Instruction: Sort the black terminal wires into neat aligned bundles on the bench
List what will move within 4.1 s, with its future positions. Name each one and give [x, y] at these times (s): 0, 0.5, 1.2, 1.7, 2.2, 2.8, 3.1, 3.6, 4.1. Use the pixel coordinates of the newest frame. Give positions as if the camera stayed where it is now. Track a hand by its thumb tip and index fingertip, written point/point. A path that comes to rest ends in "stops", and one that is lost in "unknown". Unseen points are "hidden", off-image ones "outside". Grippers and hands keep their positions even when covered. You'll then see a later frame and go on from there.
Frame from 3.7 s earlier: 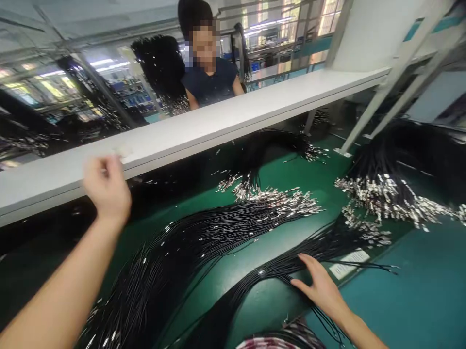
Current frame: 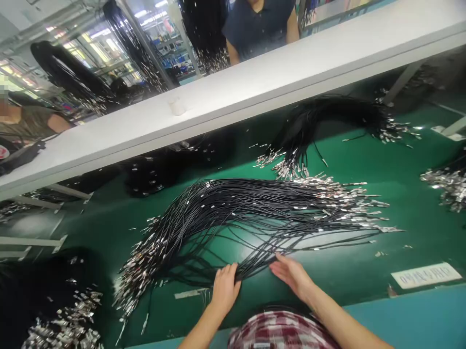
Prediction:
large loose pile of black terminal wires: [233, 213] [241, 215] [237, 210] [225, 212] [226, 214] [234, 215] [227, 213] [229, 212] [292, 212]
left hand: [235, 276]/[238, 264] [191, 268]/[198, 252] [228, 222]/[221, 217] [209, 240]/[211, 244] [182, 244]/[184, 244] [172, 237]/[180, 235] [170, 240]/[178, 239] [298, 284]/[305, 274] [325, 275]/[324, 280]
right hand: [278, 249]/[278, 254] [319, 220]/[313, 217] [266, 220]/[266, 215] [249, 224]/[244, 222] [246, 248]/[244, 235] [302, 205]/[293, 203] [300, 211]/[292, 202] [343, 283]/[342, 282] [360, 271]/[358, 278]

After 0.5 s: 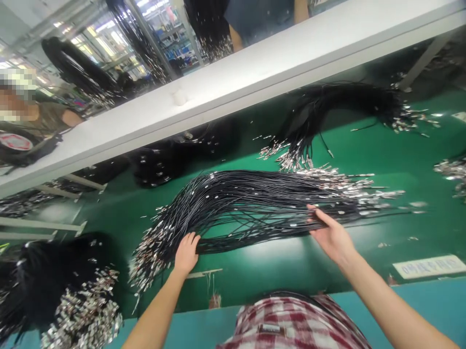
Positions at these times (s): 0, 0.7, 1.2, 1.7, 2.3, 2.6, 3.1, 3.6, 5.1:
large loose pile of black terminal wires: [240, 204] [235, 197] [219, 196] [222, 198] [235, 202] [227, 200] [233, 198] [308, 200] [344, 201]
left hand: [194, 253]/[201, 239] [230, 212]/[223, 207] [211, 228]/[213, 232] [186, 231]/[188, 232] [177, 225]/[185, 223] [175, 227]/[182, 227] [295, 269]/[302, 260] [321, 261]/[319, 265] [387, 289]/[386, 294]
right hand: [316, 208]/[311, 206] [266, 209]/[265, 205] [249, 213]/[245, 212] [246, 236]/[244, 224] [302, 196]/[293, 194] [299, 201]/[292, 193] [338, 268]/[337, 268] [355, 257]/[353, 264] [465, 288]/[431, 277]

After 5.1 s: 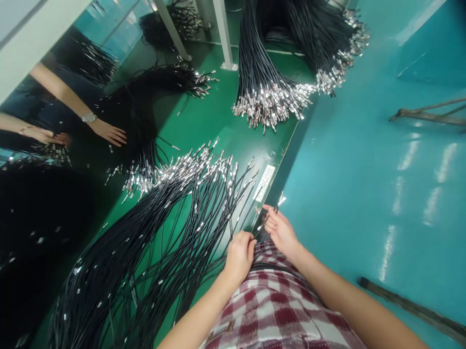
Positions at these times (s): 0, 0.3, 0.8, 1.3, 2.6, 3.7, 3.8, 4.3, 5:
small aligned bunch of black terminal wires: [261, 233] [272, 257] [276, 264] [277, 260] [268, 256] [260, 246] [261, 250] [259, 258] [259, 255]
left hand: [253, 240]/[256, 243] [254, 245]/[256, 247] [256, 252]/[255, 253] [275, 240]/[277, 249] [270, 243]/[265, 247] [245, 263]/[248, 260] [248, 267]/[252, 265] [229, 226]/[227, 225] [239, 236]/[234, 238]
right hand: [268, 208]/[262, 209] [283, 220]/[281, 230] [286, 232]/[280, 236] [279, 232]/[272, 233] [276, 223]/[269, 223] [266, 210]/[260, 208] [268, 210]/[261, 209] [274, 214]/[272, 223] [269, 215]/[270, 230]

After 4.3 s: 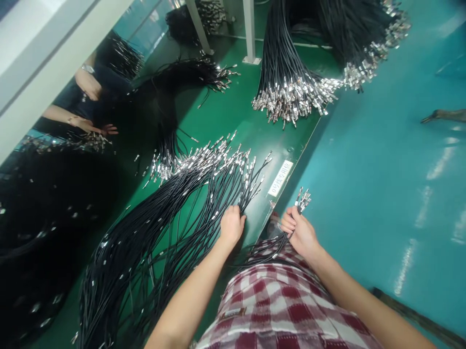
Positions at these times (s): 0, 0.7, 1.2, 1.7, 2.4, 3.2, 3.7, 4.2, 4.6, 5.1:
small aligned bunch of black terminal wires: [275, 247] [275, 243] [274, 239] [276, 245] [277, 237] [274, 239] [272, 246] [265, 244] [267, 240] [272, 243]
left hand: [244, 216]/[241, 215] [253, 226]/[249, 227] [258, 251]/[262, 247] [238, 219]/[238, 218] [267, 238]/[265, 245] [257, 249]/[260, 252] [239, 217]/[237, 216] [248, 227]/[243, 226] [245, 218]/[242, 207] [270, 216]/[271, 224]
right hand: [292, 205]/[289, 214] [288, 205]/[287, 221] [285, 198]/[276, 197] [295, 202]/[291, 215] [292, 199]/[286, 209] [287, 197]/[282, 204] [285, 201]/[282, 210] [254, 204]/[263, 208] [272, 198]/[278, 204] [281, 203]/[278, 212]

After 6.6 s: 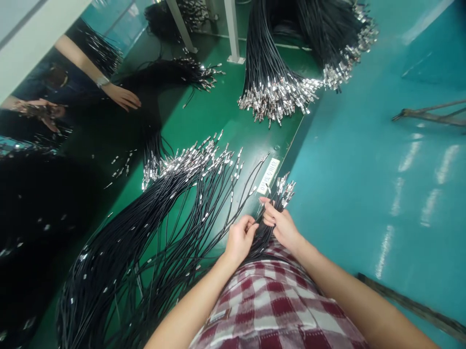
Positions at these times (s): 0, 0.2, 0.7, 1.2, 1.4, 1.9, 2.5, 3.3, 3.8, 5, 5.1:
left hand: [257, 226]/[255, 230] [269, 244]/[268, 248] [240, 213]/[239, 217] [254, 210]/[255, 211] [244, 209]/[246, 210] [250, 244]/[250, 248] [251, 230]/[250, 231] [243, 220]/[242, 221] [263, 221]/[264, 225] [231, 202]/[233, 203] [240, 212]/[243, 214]
right hand: [265, 202]/[261, 202] [273, 200]/[269, 210] [271, 203]/[272, 210] [277, 203]/[275, 216] [277, 202]/[272, 213] [282, 202]/[277, 204] [283, 201]/[279, 212] [276, 202]/[273, 212] [269, 197]/[264, 203] [267, 197]/[265, 204] [266, 196]/[263, 201]

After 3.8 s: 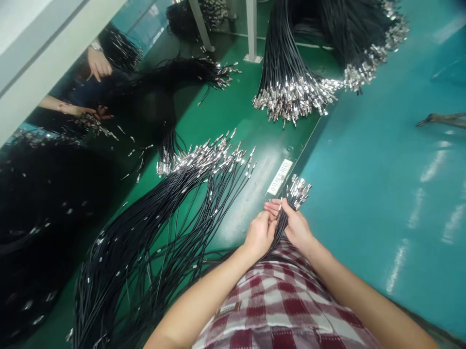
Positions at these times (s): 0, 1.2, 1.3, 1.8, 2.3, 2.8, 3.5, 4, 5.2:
small aligned bunch of black terminal wires: [275, 237] [269, 238] [269, 237] [265, 239] [266, 237] [271, 235] [268, 233] stops
left hand: [273, 221]/[274, 225] [240, 200]/[242, 201] [249, 210]/[252, 212] [224, 211]/[225, 210] [222, 205]/[221, 212] [269, 224]/[270, 233] [248, 220]/[248, 224] [239, 206]/[239, 207] [275, 192]/[273, 196]

